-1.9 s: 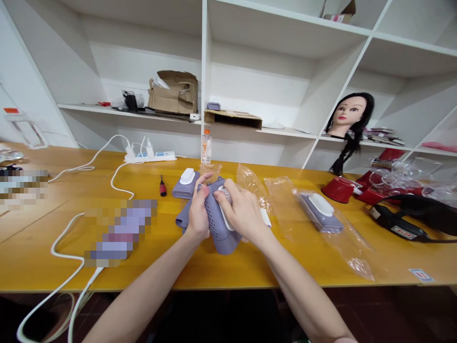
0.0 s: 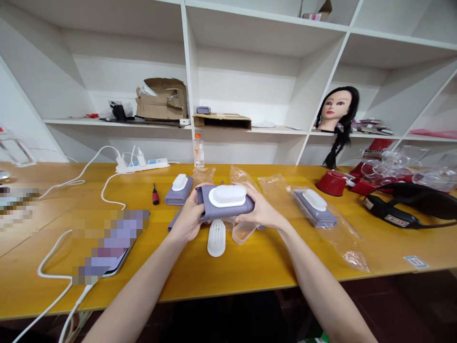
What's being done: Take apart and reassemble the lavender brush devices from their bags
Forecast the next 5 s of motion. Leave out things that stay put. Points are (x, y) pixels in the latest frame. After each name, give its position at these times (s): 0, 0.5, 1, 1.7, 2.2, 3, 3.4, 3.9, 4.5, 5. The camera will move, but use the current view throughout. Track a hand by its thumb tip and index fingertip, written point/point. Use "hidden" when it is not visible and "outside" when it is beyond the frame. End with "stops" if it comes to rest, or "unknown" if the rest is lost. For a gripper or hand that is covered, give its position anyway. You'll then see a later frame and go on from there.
lavender perforated device body: (224, 205) (225, 209) (224, 210) (226, 212) (226, 214) (215, 200) (215, 200) (214, 201) (214, 201) (210, 199)
white oval brush attachment: (228, 195) (229, 201) (228, 201) (229, 204) (233, 206) (228, 197) (229, 198) (229, 197) (229, 197) (235, 187)
white ribbed oval lid: (216, 238) (216, 238) (216, 238) (216, 238) (219, 243) (227, 240) stops
left hand: (216, 205)/(213, 186) (222, 204)/(219, 188) (220, 207)/(219, 190) (221, 208)/(219, 192) (221, 204)/(222, 196) (215, 194)/(219, 189) (215, 194)/(219, 189) (214, 199)/(213, 188) (217, 199)/(215, 189) (205, 196)/(209, 187)
right hand: (236, 221)/(231, 184) (234, 226)/(230, 190) (235, 224)/(229, 189) (236, 224)/(229, 192) (236, 228)/(229, 194) (222, 202)/(230, 206) (223, 202)/(227, 195) (224, 201)/(231, 192) (224, 196)/(227, 195) (237, 183)/(235, 186)

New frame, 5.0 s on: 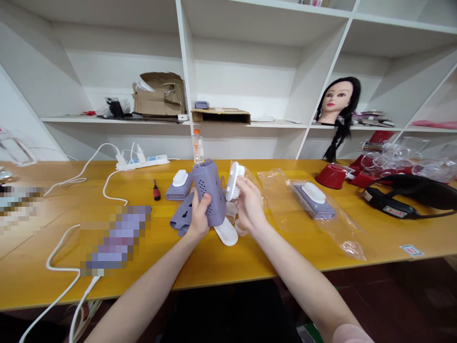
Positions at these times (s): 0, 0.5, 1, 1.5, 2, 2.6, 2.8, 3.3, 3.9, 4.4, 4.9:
lavender perforated device body: (210, 193) (213, 194) (214, 196) (217, 199) (213, 202) (212, 196) (211, 196) (212, 197) (206, 192) (211, 193) (206, 190)
white oval brush attachment: (234, 181) (243, 183) (246, 180) (254, 176) (224, 197) (225, 194) (225, 193) (226, 192) (227, 191) (254, 189) (254, 191)
left hand: (205, 191)/(209, 182) (198, 183)/(222, 183) (199, 182)/(224, 183) (205, 184)/(229, 186) (210, 186)/(223, 186) (210, 186)/(216, 182) (212, 187)/(216, 183) (215, 192)/(212, 181) (204, 188)/(203, 179) (198, 184)/(213, 179) (195, 184)/(203, 178)
right hand: (236, 178)/(234, 181) (248, 177)/(238, 178) (249, 184)/(244, 174) (260, 178)/(254, 170) (235, 202)/(218, 201) (223, 208)/(220, 195) (224, 207)/(223, 198) (223, 196)/(222, 194) (228, 194)/(227, 191) (256, 192)/(258, 192) (234, 192)/(232, 193)

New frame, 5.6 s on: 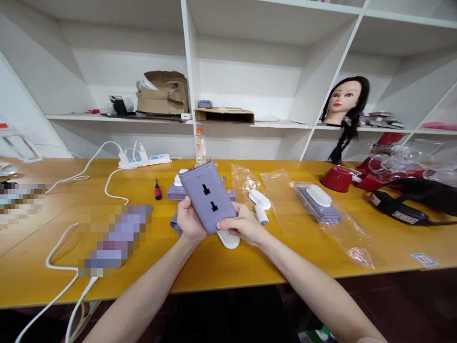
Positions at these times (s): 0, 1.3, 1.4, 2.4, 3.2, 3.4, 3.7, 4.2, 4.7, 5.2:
lavender perforated device body: (208, 196) (215, 198) (215, 198) (207, 200) (205, 201) (204, 201) (204, 201) (211, 201) (208, 201) (215, 187)
left hand: (191, 194)/(209, 179) (213, 203)/(226, 190) (213, 203)/(226, 190) (209, 198)/(210, 179) (204, 193)/(208, 179) (203, 197)/(209, 179) (205, 197)/(209, 178) (206, 194)/(217, 182) (207, 195)/(204, 179) (229, 195)/(214, 183)
right hand: (217, 227)/(224, 216) (218, 231)/(222, 222) (218, 231)/(223, 223) (216, 233)/(218, 219) (214, 236)/(216, 221) (214, 240)/(213, 217) (209, 237)/(217, 221) (213, 235)/(218, 223) (213, 238)/(218, 225) (222, 209)/(229, 203)

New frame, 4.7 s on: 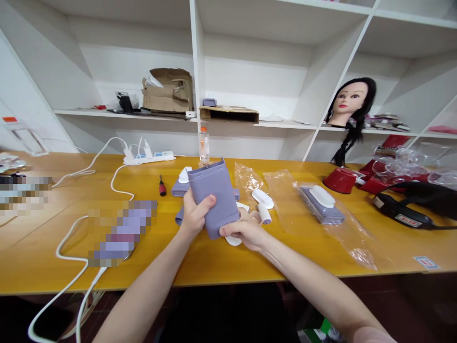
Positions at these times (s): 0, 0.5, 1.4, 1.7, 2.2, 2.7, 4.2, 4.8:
lavender perforated device body: (214, 198) (221, 184) (218, 182) (219, 191) (216, 191) (211, 188) (203, 187) (218, 196)
left hand: (214, 192)/(211, 176) (234, 193)/(220, 180) (226, 188)/(216, 181) (219, 183)/(218, 178) (214, 181)/(213, 177) (219, 186)/(213, 183) (212, 195)/(220, 186) (221, 213)/(239, 194)
right hand: (219, 233)/(223, 221) (226, 206)/(233, 201) (223, 210)/(227, 204) (220, 218)/(222, 210) (216, 222)/(220, 212) (221, 214)/(226, 205) (231, 208)/(237, 196) (231, 226)/(223, 206)

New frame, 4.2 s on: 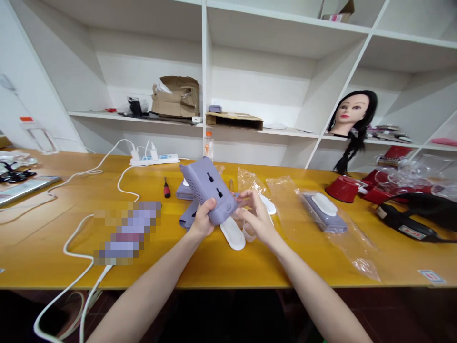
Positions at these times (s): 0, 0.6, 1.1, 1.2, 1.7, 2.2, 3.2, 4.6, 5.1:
lavender perforated device body: (208, 191) (223, 201) (222, 201) (224, 200) (216, 196) (220, 196) (219, 193) (214, 193) (210, 192)
left hand: (217, 199)/(224, 191) (226, 216)/(242, 199) (226, 213)/(239, 198) (226, 213)/(238, 197) (228, 201)/(224, 184) (230, 195)/(221, 187) (231, 198)/(212, 179) unknown
right hand: (235, 213)/(240, 201) (235, 230)/(227, 210) (235, 229)/(234, 221) (237, 229)/(236, 219) (232, 222)/(227, 207) (218, 229)/(226, 204) (223, 221)/(231, 210) (227, 215)/(231, 211) (231, 212)/(233, 201)

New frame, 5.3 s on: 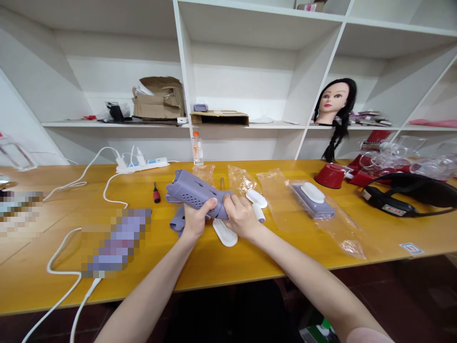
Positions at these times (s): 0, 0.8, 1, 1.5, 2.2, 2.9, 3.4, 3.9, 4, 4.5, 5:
left hand: (213, 198)/(208, 187) (208, 199)/(210, 186) (211, 197)/(210, 184) (213, 197)/(210, 184) (212, 196)/(214, 193) (210, 196)/(212, 183) (208, 195)/(209, 183) (203, 192)/(206, 183) (202, 192)/(207, 183) (203, 197)/(207, 182) (205, 195)/(208, 186)
right hand: (223, 209)/(222, 198) (220, 211)/(220, 199) (222, 208)/(222, 196) (223, 209)/(226, 203) (218, 219)/(223, 214) (208, 228)/(217, 187) (207, 220)/(216, 199) (207, 217)/(215, 202) (206, 219)/(215, 199) (207, 225)/(220, 192) (215, 218)/(220, 217)

